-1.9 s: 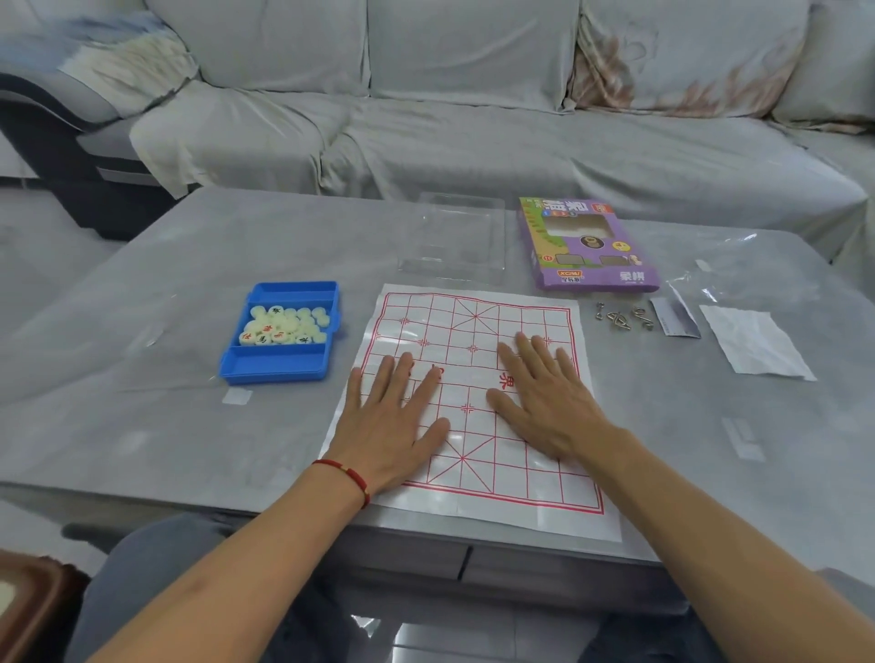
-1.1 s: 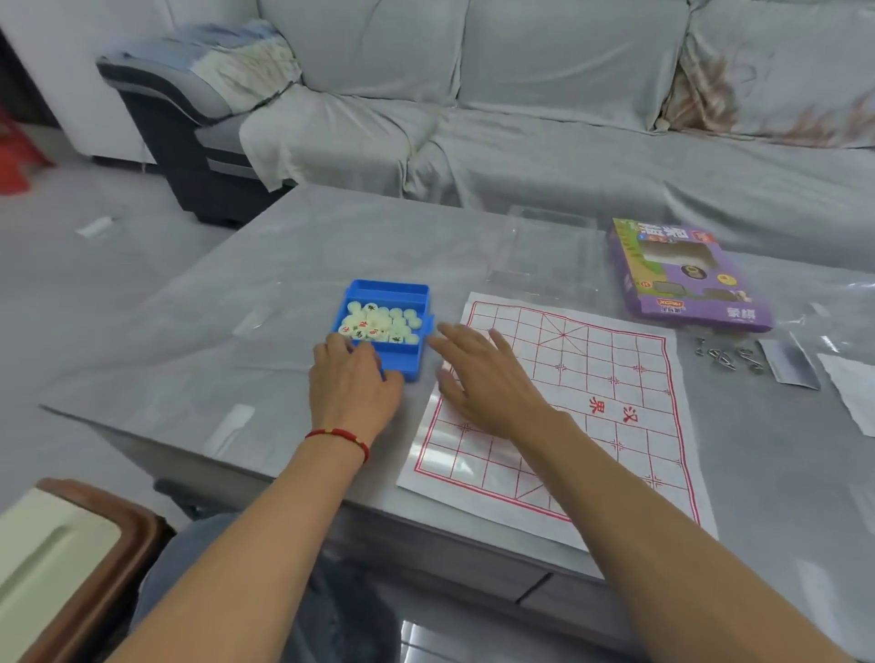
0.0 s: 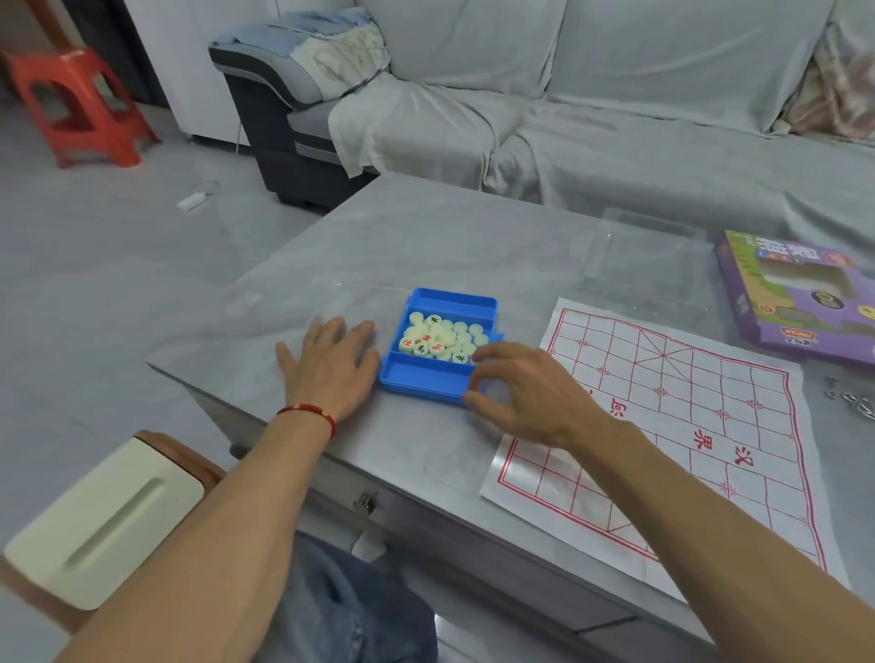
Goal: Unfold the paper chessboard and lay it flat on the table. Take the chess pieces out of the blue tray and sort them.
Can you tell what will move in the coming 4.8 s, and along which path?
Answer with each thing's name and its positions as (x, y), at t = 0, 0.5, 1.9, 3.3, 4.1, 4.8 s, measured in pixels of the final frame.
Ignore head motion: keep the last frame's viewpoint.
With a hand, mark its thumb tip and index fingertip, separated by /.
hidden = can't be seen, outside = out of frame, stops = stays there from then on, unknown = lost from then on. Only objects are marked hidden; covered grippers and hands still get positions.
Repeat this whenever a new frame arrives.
blue plastic tray with clear lid: (440, 344) (420, 329) stops
left hand: (370, 347)/(367, 322) (353, 343)/(352, 318) (346, 347)/(341, 326) stops
right hand: (468, 390)/(470, 385) (418, 335)/(418, 324) (468, 307)/(472, 296) (509, 318)/(516, 310) (418, 326)/(411, 320) (474, 305)/(477, 302)

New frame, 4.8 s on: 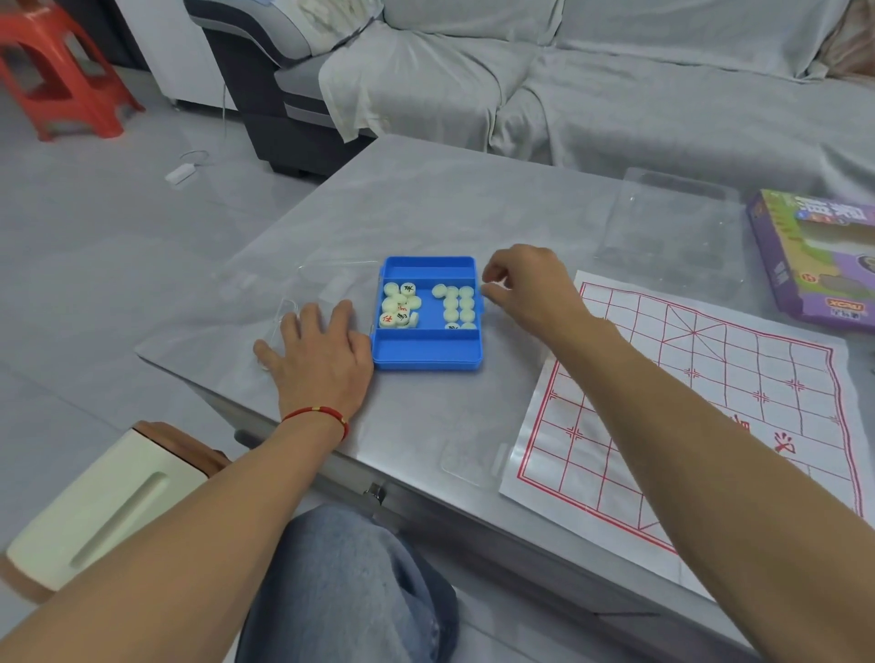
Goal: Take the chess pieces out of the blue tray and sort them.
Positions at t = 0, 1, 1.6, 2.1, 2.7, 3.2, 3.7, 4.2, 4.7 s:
small bunch of cream chess pieces: (448, 301) (432, 306) (508, 295) hidden hidden hidden hidden hidden hidden
round cream chess piece: hidden hidden hidden hidden (434, 312) (444, 267) hidden hidden hidden
right hand: (486, 283)/(489, 278) (433, 311)/(440, 304) (506, 293)/(512, 288) (452, 323)/(438, 316) (440, 306)/(434, 300) (448, 270)/(448, 262) (493, 271)/(494, 273) (448, 324)/(426, 321) (464, 324)/(445, 312)

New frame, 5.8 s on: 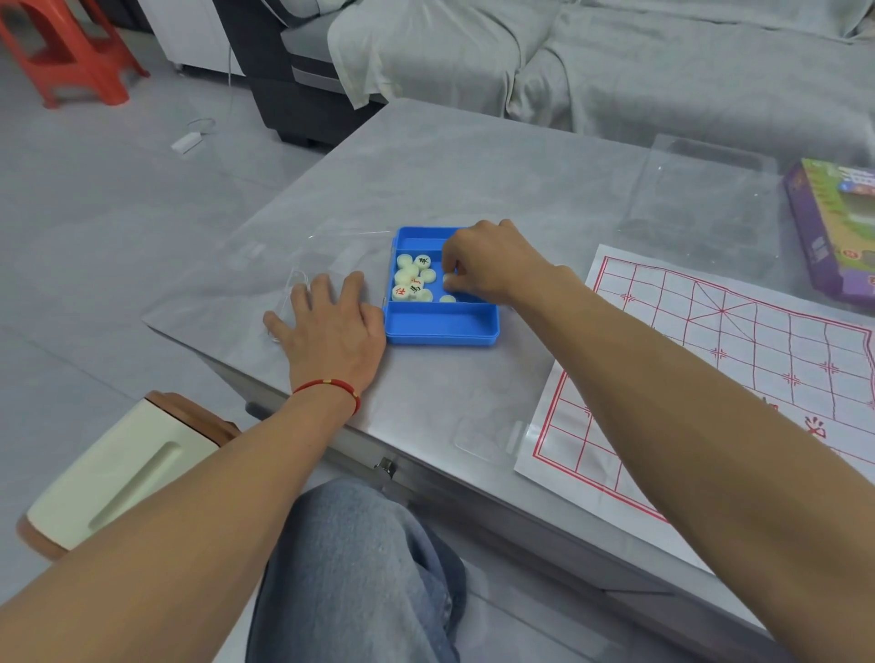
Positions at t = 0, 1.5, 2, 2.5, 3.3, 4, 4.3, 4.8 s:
round cream chess piece: hidden (469, 285) (538, 242) hidden hidden hidden hidden hidden
round cream chess piece: hidden hidden hidden hidden hidden (435, 285) (472, 233) hidden
right hand: (451, 274)/(450, 268) (469, 284)/(463, 265) (536, 251)/(533, 238) (455, 285)/(445, 276) (428, 292)/(434, 286) (438, 287)/(430, 270) (476, 237)/(474, 231) (523, 229)/(518, 237)

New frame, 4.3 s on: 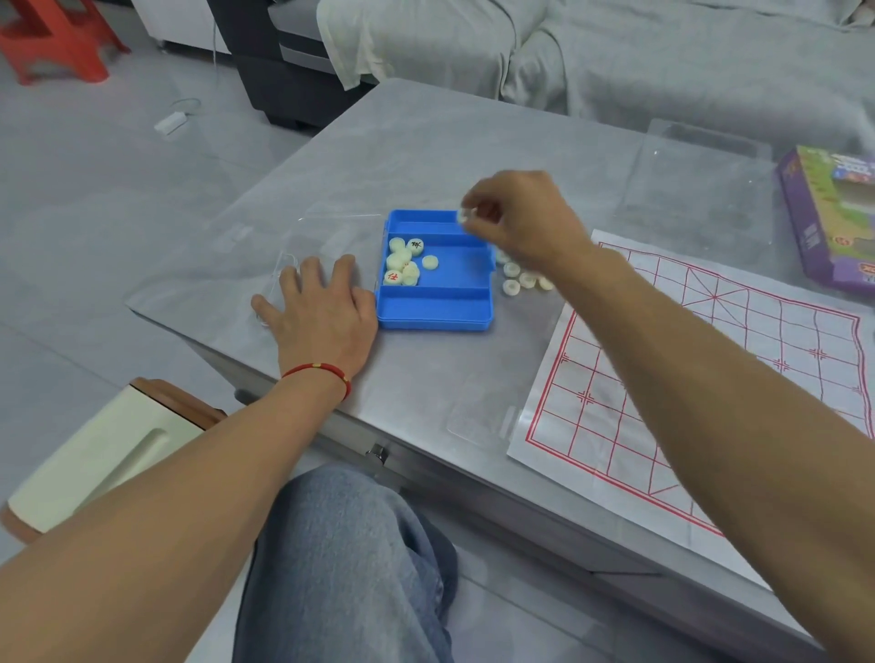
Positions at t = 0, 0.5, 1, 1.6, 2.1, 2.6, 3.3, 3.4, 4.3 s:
round cream chess piece with black character: (414, 246) (414, 246) (414, 246) (414, 246) (414, 246) (416, 257) (534, 246) hidden hidden
pair of cream chess pieces: hidden hidden hidden hidden hidden hidden (423, 275) (423, 275) (457, 234)
right hand: (470, 220)/(468, 214) (518, 212)/(513, 221) (439, 260)/(433, 252) (431, 248)/(438, 238) (437, 249)/(433, 242) (432, 254)/(424, 251) (527, 252)/(532, 239) (524, 239)/(529, 229) (473, 232)/(450, 227)

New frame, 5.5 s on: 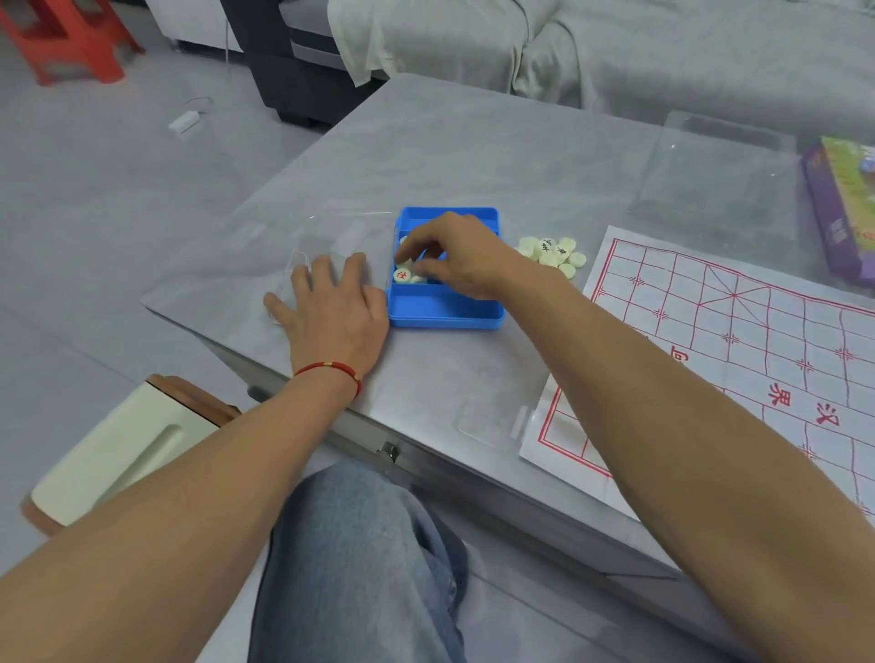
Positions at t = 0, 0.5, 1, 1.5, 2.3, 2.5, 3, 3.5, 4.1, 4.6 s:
round cream chess piece with red character: hidden hidden hidden (443, 277) (444, 277) (444, 273) (538, 240) hidden hidden hidden
pair of cream chess pieces: hidden hidden hidden hidden hidden hidden (448, 253) (448, 253) (431, 260) (550, 235)
right hand: (414, 265)/(402, 263) (409, 272)/(406, 258) (443, 273)/(425, 260) (441, 274)/(429, 251) (445, 273)/(446, 268) (445, 271)/(450, 266) (537, 240)/(544, 235) (455, 250)/(446, 239) (432, 257)/(438, 255) (562, 239)/(551, 231)

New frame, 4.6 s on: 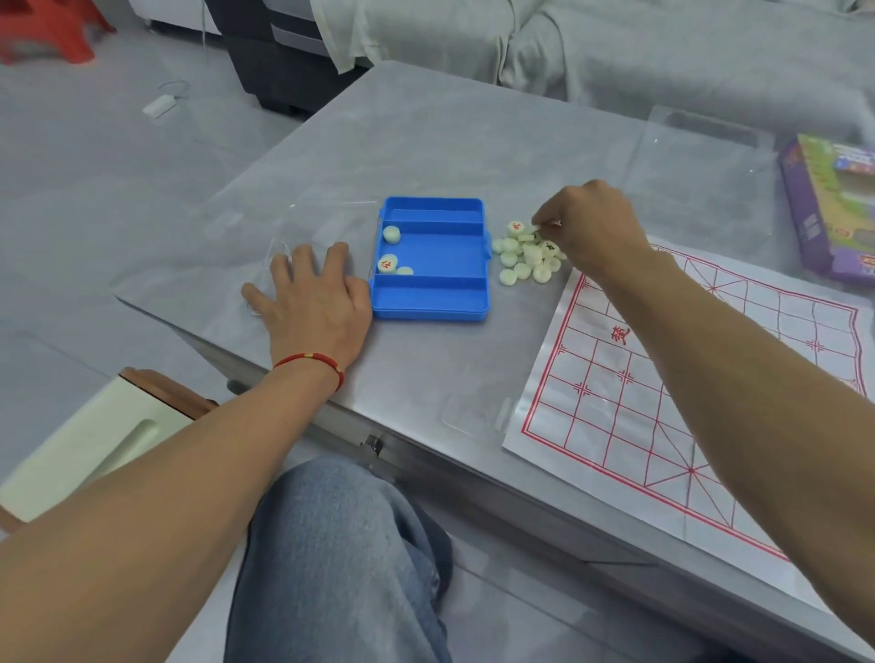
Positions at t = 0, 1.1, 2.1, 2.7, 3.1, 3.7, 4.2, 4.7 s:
round cream chess piece: (405, 271) hidden (486, 197) hidden hidden hidden hidden hidden
small bunch of cream chess pieces: (387, 264) (387, 264) (387, 264) (387, 264) (389, 263) (405, 267) (441, 253) (444, 251)
right hand: (546, 231)/(535, 222) (389, 264)/(391, 248) (493, 204)/(488, 195) (517, 193)/(509, 202) (396, 267)/(386, 260) (419, 272)/(403, 267) (442, 266)/(434, 248) (446, 253)/(437, 242)

